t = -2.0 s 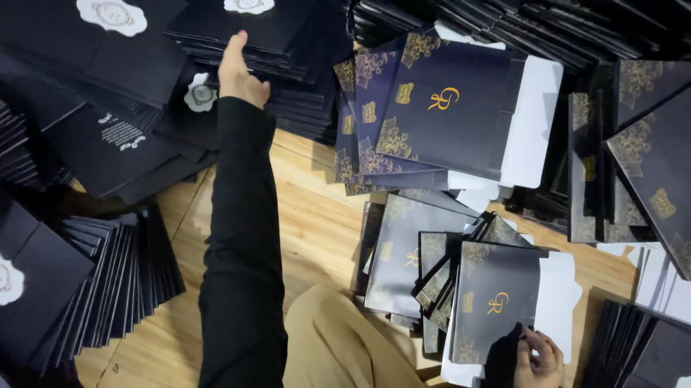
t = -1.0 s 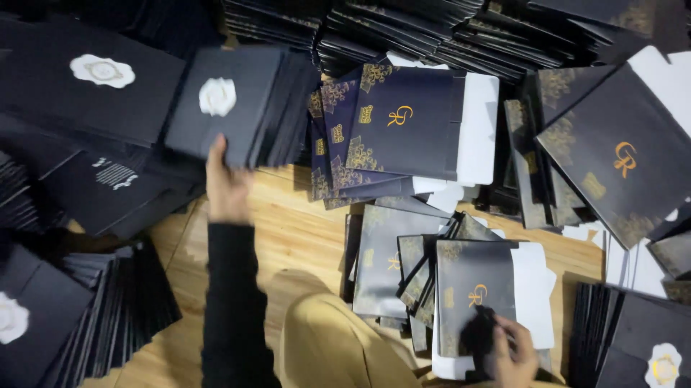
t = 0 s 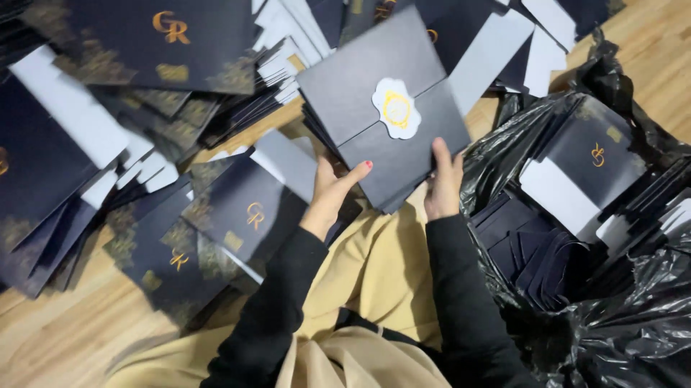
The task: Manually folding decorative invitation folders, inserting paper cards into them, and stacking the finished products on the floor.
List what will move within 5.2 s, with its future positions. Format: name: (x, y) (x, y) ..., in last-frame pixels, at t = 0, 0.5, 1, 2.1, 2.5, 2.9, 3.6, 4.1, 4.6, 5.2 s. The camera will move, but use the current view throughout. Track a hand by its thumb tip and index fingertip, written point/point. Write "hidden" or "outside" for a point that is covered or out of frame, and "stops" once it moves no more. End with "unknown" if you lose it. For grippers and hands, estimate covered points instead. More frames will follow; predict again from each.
stack of dark folders with white seals: (384, 114) (383, 123) (384, 134) stops
dark folder with white seal: (394, 108) (387, 115) (388, 111) (296, 228) (286, 297) (284, 303) hidden hidden hidden hidden
navy GR envelope with white flap: (255, 212) (255, 212) (264, 214) (168, 362) outside outside outside outside (80, 344) (12, 178)
left hand: (377, 163)/(344, 143) (365, 170)/(339, 152) (291, 227)/(299, 177) (222, 317)/(223, 322) outside/(240, 377) outside/(236, 380) (235, 376)/(224, 377) (214, 367)/(197, 368) (11, 351)/outside outside
right hand: (436, 129)/(455, 135) (417, 139)/(455, 114) (409, 128)/(444, 101) (350, 211)/(347, 179) (326, 270)/(312, 242) (324, 272)/(308, 246) (290, 343)/(270, 313) (260, 362)/(247, 323) (139, 336)/(176, 367) (289, 186)/(285, 181)

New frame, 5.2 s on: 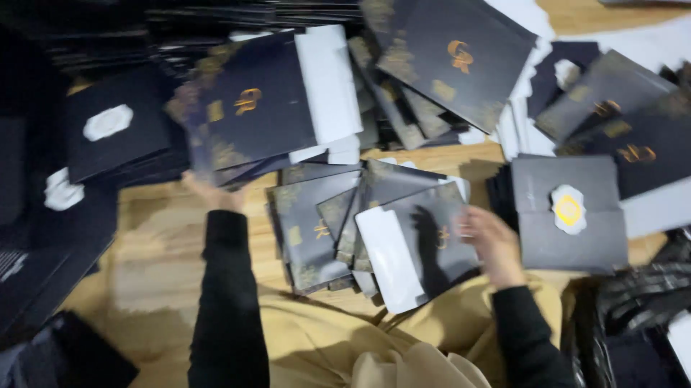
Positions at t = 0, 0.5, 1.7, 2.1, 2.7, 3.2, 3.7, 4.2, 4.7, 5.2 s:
dark folder with white seal: (568, 209) (563, 207) (607, 224) (605, 228) (613, 230) (673, 202) (598, 213) stops
navy GR envelope with white flap: (430, 239) (430, 239) (430, 239) (451, 246) (466, 242) (466, 242) (459, 242) (460, 240) (387, 241) (331, 226)
pile of navy GR envelopes: (351, 226) (351, 226) (351, 226) (351, 226) (366, 220) (366, 221) (360, 222) (360, 227) (346, 230) (358, 237)
left hand: (178, 148)/(204, 152) (215, 210)/(194, 197) (485, 223)/(487, 201) (429, 244)/(398, 238) (383, 240)/(362, 228) (405, 248)/(385, 219) (367, 226)/(344, 210) (373, 228)/(364, 219) (324, 239)/(310, 243) (301, 233)/(264, 217)
right hand: (474, 217)/(467, 210) (587, 228)/(627, 227) (658, 228)/(688, 230) (666, 236)/outside (667, 238)/outside outside (451, 224)/(457, 189) (429, 209)/(427, 193) (435, 254)/(449, 247) (465, 269)/(464, 262)

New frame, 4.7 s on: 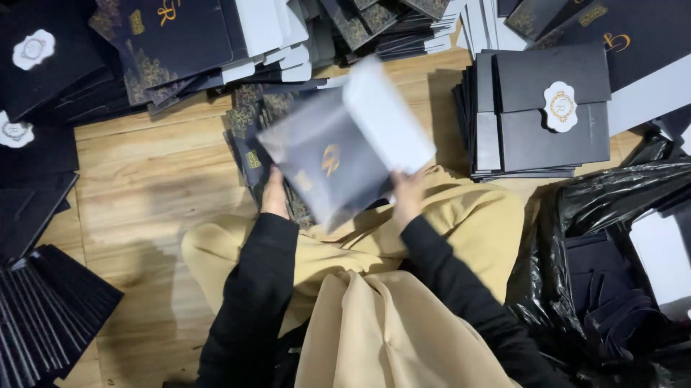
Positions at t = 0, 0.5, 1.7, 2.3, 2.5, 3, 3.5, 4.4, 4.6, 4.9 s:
dark folder with white seal: (558, 107) (558, 107) (501, 125) (466, 140) (444, 187) (399, 240) (409, 239) (438, 214) (421, 226) (414, 204)
navy GR envelope with white flap: (340, 154) (286, 147) (305, 146) (315, 166) (311, 233) (279, 293) (276, 287) (286, 259) (278, 249) (267, 229)
pile of navy GR envelopes: (297, 145) (309, 151) (310, 124) stops
left hand: (281, 161)/(273, 170) (258, 157)/(220, 144) (308, 177)/(348, 156) (351, 185)/(368, 180) (347, 230)/(359, 221) (329, 265)/(326, 263) (351, 259)/(332, 262) (366, 234)/(355, 242) (333, 248)/(337, 197) (209, 253)/(206, 243)
right hand: (393, 167)/(409, 160) (422, 178)/(423, 173) (539, 108)/(555, 116) (510, 119)/(540, 91) (477, 159)/(503, 126) (434, 207)/(443, 172) (468, 213)/(469, 177) (500, 200)/(505, 160) (482, 209)/(486, 176) (488, 186)/(490, 156)

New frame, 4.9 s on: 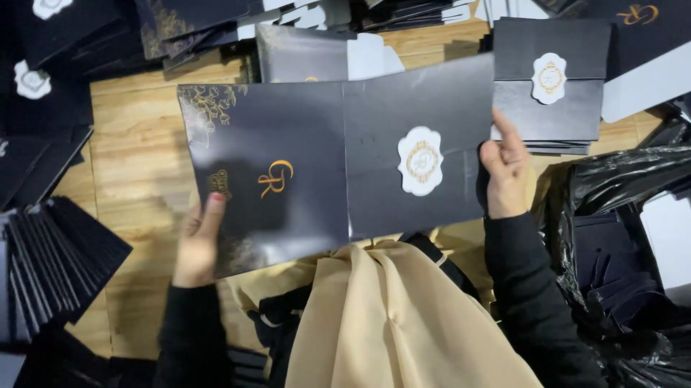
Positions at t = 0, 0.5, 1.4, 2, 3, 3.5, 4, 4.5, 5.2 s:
navy GR envelope with white flap: (272, 176) (299, 172) (341, 191) outside outside stops
dark folder with white seal: (548, 78) (548, 78) (548, 78) (548, 78) (515, 82) (471, 84) (455, 110) (427, 117) (427, 121)
navy GR envelope with white flap: (313, 59) (313, 59) (313, 59) (313, 59) (313, 59) (313, 59) (317, 72) (305, 81) (296, 94)
left hand: (214, 190)/(212, 185) (254, 191)/(268, 184) (308, 215)/(300, 207) (158, 46)/(144, 43) (467, 107)/(448, 101) (422, 94)/(422, 93) (316, 142)/(343, 106) (310, 146)/(339, 115) (365, 49)/(377, 57)
right hand: (496, 142)/(500, 112) (510, 140)/(518, 107) (413, 175)/(415, 148) (434, 143)/(433, 125) (522, 90)/(576, 75) (505, 81)/(523, 79) (497, 96)/(504, 104) (446, 107)/(460, 106) (450, 105)/(449, 110)

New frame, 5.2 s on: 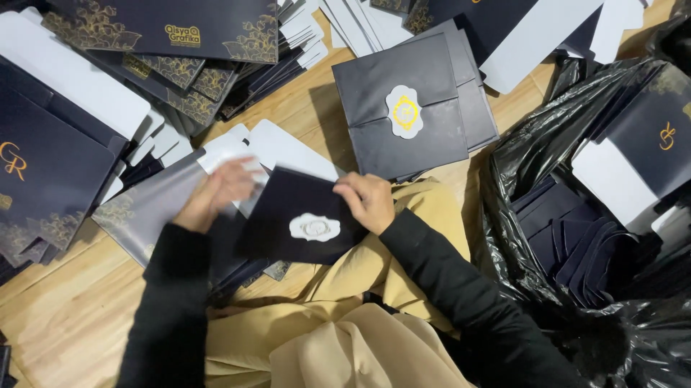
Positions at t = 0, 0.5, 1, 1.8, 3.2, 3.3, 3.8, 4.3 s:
dark folder with white seal: (313, 226) (278, 232) (323, 174) (436, 108) (343, 190) (343, 193) (338, 202) (331, 188)
dark folder with white seal: (404, 111) (403, 109) (409, 112) (469, 84) outside outside outside outside
left hand: (220, 172)/(244, 157) (218, 243)/(215, 226) (260, 202)/(256, 189) (373, 137)/(359, 122) (292, 233)/(294, 232) (293, 236)/(295, 229) (296, 241)/(292, 238) (298, 232)/(296, 223)
right hand: (335, 184)/(338, 185) (383, 182)/(369, 135) (445, 159)/(475, 150) (481, 135)/(487, 139) (573, 75)/(567, 64) (544, 27)/(544, 24) outside outside

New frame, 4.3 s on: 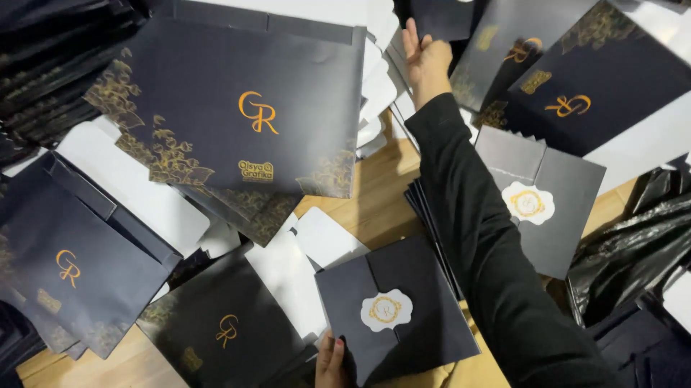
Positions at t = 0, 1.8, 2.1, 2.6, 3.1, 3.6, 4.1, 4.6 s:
dark folder with white seal: (385, 309) outside (371, 387) outside (426, 386) (444, 298) outside outside
navy GR envelope with white flap: (229, 328) (229, 328) (229, 328) (233, 324) (229, 311) (250, 329) outside outside
dark folder with white seal: (528, 203) (536, 215) (512, 208) stops
left hand: (341, 342)/(338, 323) outside outside (285, 377)/(303, 346) (249, 356)/(276, 312) (309, 366)/(313, 363) outside outside
right hand: (426, 48)/(429, 36) (652, 211)/(655, 197) (494, 337)/(471, 304) (418, 353)/(428, 342) (416, 329)/(426, 322) (521, 285)/(533, 280) outside/(622, 386) outside

